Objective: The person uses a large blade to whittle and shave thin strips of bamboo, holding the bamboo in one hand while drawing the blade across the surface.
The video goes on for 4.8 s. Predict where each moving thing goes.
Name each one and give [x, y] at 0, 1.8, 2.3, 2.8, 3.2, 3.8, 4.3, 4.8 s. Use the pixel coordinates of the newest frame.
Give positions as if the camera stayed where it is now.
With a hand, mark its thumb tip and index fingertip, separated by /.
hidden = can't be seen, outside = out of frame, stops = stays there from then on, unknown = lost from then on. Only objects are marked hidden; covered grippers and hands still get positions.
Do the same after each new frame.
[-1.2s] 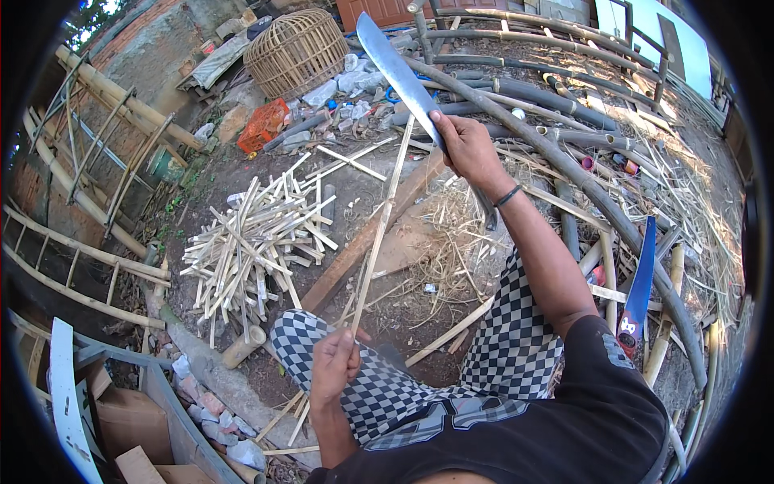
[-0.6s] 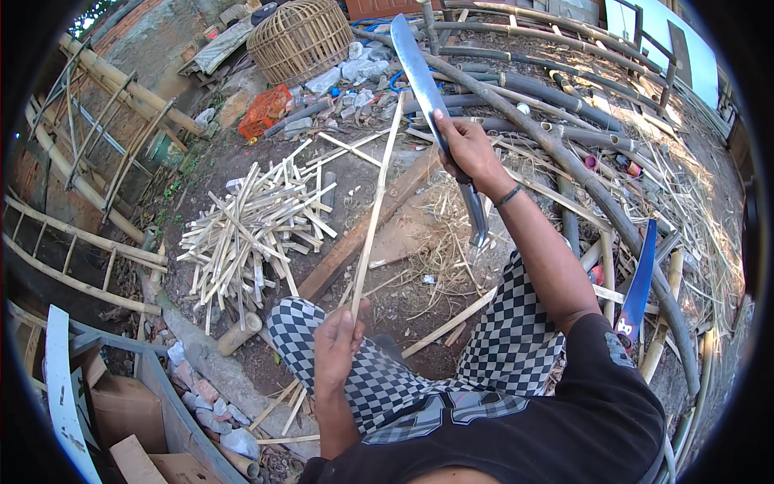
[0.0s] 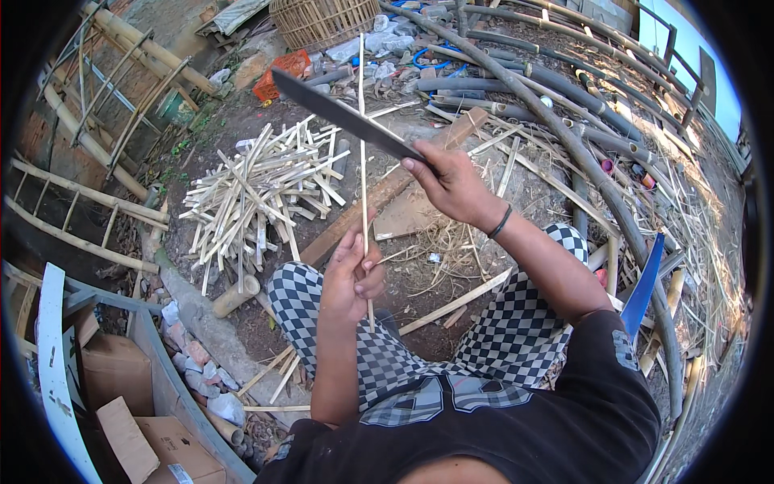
machete: [369, 131] [344, 202] [347, 191] [343, 206] [356, 215] [439, 91] [361, 235] [350, 242]
thin bamboo strip: [364, 181] [349, 182] [353, 194] [340, 196] [360, 201] [359, 202] [350, 174] [332, 174]
left hand: [358, 234]/[373, 214] [349, 239]/[353, 244] [350, 249]/[358, 251] [341, 250]/[345, 256] [355, 254]/[361, 258] [362, 264]/[372, 254] [352, 231]/[363, 238] [339, 230]/[347, 237]
right hand: [408, 161]/[409, 150] [387, 203]/[386, 195] [386, 184]/[386, 176] [377, 197]/[378, 191] [387, 200]/[388, 195] [443, 111]/[448, 121] [394, 230]/[395, 218] [387, 224]/[383, 215]

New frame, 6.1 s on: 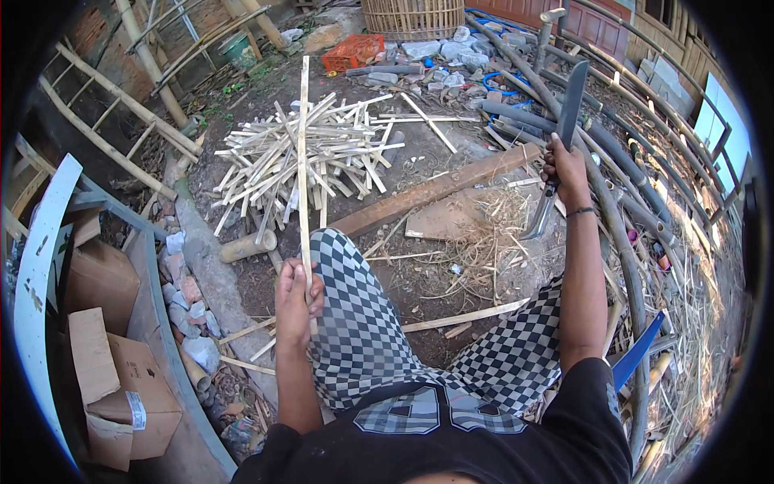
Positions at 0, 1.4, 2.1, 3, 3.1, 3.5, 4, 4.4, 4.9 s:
machete: [564, 131] [599, 158] [615, 168] [577, 158] [579, 158] [596, 153] [582, 155] [587, 136] [574, 138]
thin bamboo strip: [304, 194] [301, 341] stops
wider bamboo strip: [543, 178] [543, 178] [543, 178] [543, 178] [543, 178] [582, 132] [585, 129] [571, 147] [572, 148]
pile of bamboo shavings: [486, 227] [486, 227] [486, 227] [486, 227] [486, 227] [486, 227] [486, 227] [486, 227] [505, 254]
left hand: [302, 262]/[313, 263] [254, 321]/[245, 306] [461, 181]/[467, 168] [509, 197]/[507, 190] [521, 197]/[519, 190] [537, 140]/[535, 130] [516, 131]/[514, 120] [471, 187]/[473, 175] [514, 288]/[511, 260]
right hand: [553, 132]/[548, 146] [592, 143]/[585, 152] [606, 156]/[603, 165] [568, 161]/[566, 175] [570, 161]/[568, 176] [585, 148]/[580, 160] [593, 118]/[587, 132] [569, 117]/[571, 133] [561, 124]/[561, 133]

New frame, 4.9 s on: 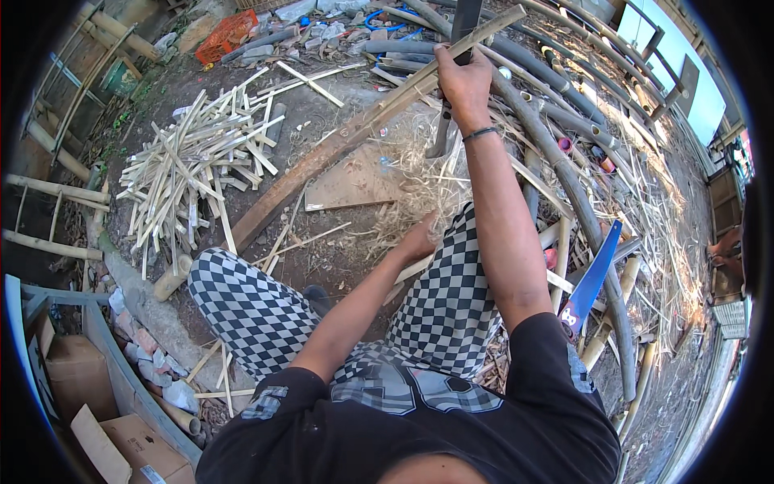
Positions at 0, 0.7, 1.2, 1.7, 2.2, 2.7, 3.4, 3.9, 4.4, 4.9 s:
machete: [460, 54] [415, 47] [437, 80] [404, 132] [397, 141] [365, 150] [406, 148] [402, 111] [310, 149] [357, 150]
wider bamboo strip: [435, 67] [425, 93] [355, 101] [244, 109] [232, 149] [233, 138] [298, 109] [376, 119] [212, 176] [182, 165]
pile of bamboo shavings: [417, 200] [435, 199] stops
left hand: [440, 232]/[428, 202] [379, 214]/[381, 201] [264, 153]/[271, 136] [203, 84]/[208, 80] [280, 112]/[275, 105] [271, 112]/[267, 101] [247, 125]/[251, 117] [297, 144]/[289, 145] [318, 114]/[319, 95] [273, 108]/[267, 105]
right hand: [438, 42]/[441, 53] [419, 77]/[428, 81] [422, 59]/[414, 69] [407, 102]/[407, 108] [391, 148]/[400, 130] [349, 156]/[359, 148] [427, 107]/[407, 121] [389, 123]/[396, 120] [333, 174]/[334, 160] [341, 160]/[359, 153]

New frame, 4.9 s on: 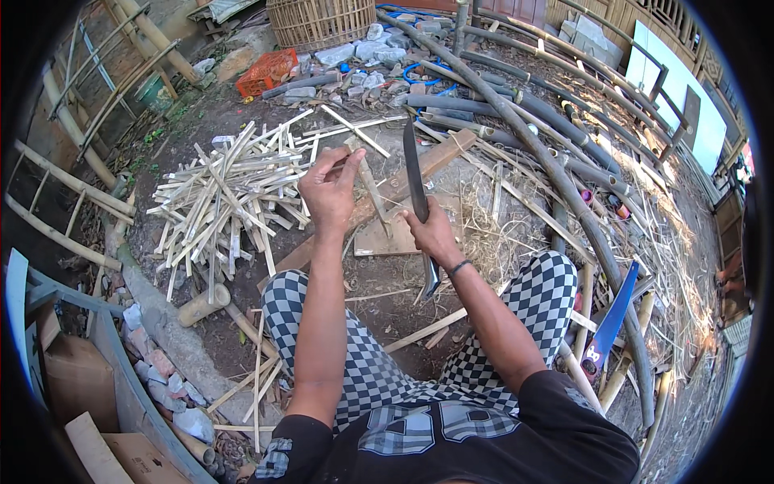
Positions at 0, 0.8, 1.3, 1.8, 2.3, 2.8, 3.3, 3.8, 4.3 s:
machete: [418, 200] [382, 165] [359, 159] [335, 148] [328, 153] [333, 165] [318, 168] [312, 171] [333, 191]
wider bamboo strip: [371, 188] [367, 184] [351, 182] [338, 179] [341, 189] [336, 192] [335, 196] [334, 200] [330, 202]
left hand: [361, 151]/[352, 147] [354, 152]/[351, 140] [342, 152]/[336, 145] [329, 153]/[322, 153] [319, 157]/[311, 156] [306, 157]/[297, 157] [292, 160]/[283, 161] [294, 167]/[285, 166] [285, 164]/[277, 163]
right hand: [404, 208]/[419, 203] [388, 201]/[388, 184] [369, 203]/[375, 181] [351, 203]/[359, 186] [345, 208]/[352, 189] [346, 209]/[351, 193] [333, 219]/[335, 196] [341, 225]/[341, 208] [357, 239]/[357, 220]

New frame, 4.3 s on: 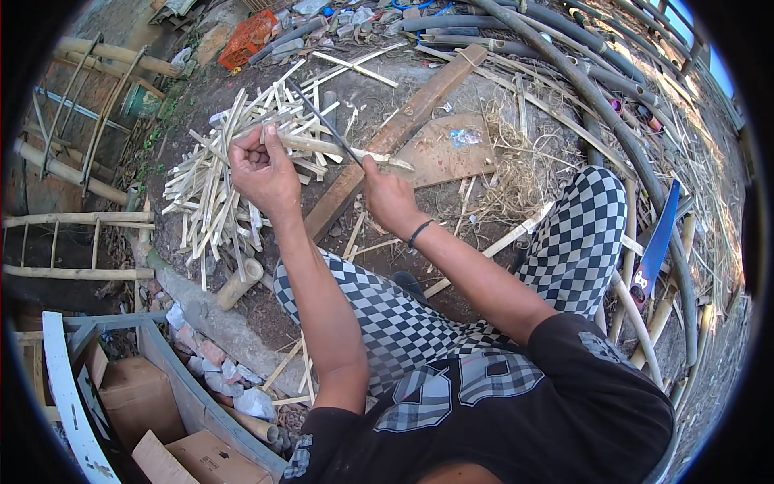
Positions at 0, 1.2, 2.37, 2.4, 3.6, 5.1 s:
machete: [336, 136] [315, 144] [336, 141] [332, 144] [385, 150] [405, 163]
wider bamboo strip: [333, 149] [331, 164] [332, 160] [335, 158] [343, 156] [347, 157]
left hand: [271, 123]/[262, 124] [235, 132]/[276, 147] [245, 120]/[284, 139] [243, 121]/[283, 140] [242, 123]/[279, 145] [258, 113]/[292, 138]
right hand: [375, 181]/[371, 161] [364, 186]/[363, 170] [382, 189]/[380, 174] [373, 187]/[371, 172] [411, 188]/[409, 172] [420, 190]/[419, 182]

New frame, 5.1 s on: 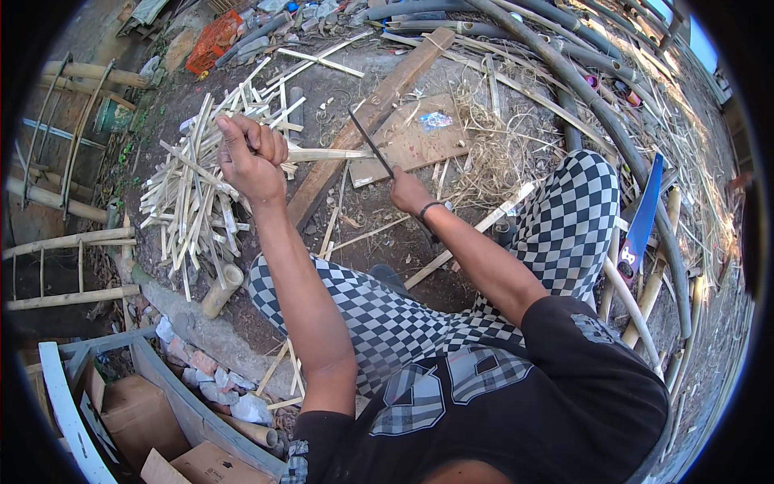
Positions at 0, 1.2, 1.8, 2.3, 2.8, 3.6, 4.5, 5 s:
machete: [377, 152] [404, 165] [390, 156] [330, 122] [299, 127] [266, 147] [300, 149] [290, 147]
wider bamboo strip: [308, 155] [304, 159] [296, 145] [321, 137] [325, 150] [314, 155] stops
left hand: [212, 119]/[250, 140] [208, 122]/[249, 139] [240, 105]/[254, 108] [268, 86]/[290, 85] [243, 102]/[266, 105] [215, 128]/[235, 130] stops
right hand: [394, 179]/[394, 172] [421, 192]/[421, 184] [390, 171]/[395, 168] [365, 155]/[371, 151] [344, 172]/[345, 160] [325, 195]/[324, 179] [345, 188]/[339, 169] [335, 190]/[331, 171]

